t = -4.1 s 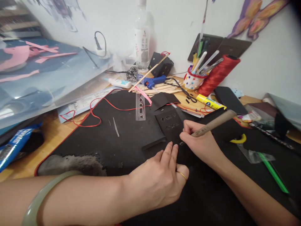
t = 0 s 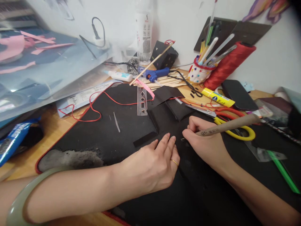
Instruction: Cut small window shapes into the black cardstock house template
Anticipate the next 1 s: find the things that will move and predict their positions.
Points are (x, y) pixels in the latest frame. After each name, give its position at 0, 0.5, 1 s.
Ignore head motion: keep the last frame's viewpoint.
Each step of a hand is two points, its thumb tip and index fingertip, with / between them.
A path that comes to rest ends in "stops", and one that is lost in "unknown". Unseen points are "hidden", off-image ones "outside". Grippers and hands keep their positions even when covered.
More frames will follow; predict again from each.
gray-brown pen-shaped craft tool: (223, 127) (224, 127) (240, 118)
black cardstock house template: (186, 161) (186, 161) (198, 171)
left hand: (171, 164)/(176, 149) (171, 164)/(177, 149) (188, 191)/(194, 169)
right hand: (187, 132)/(198, 136) (188, 132)/(199, 136) (200, 119)/(219, 126)

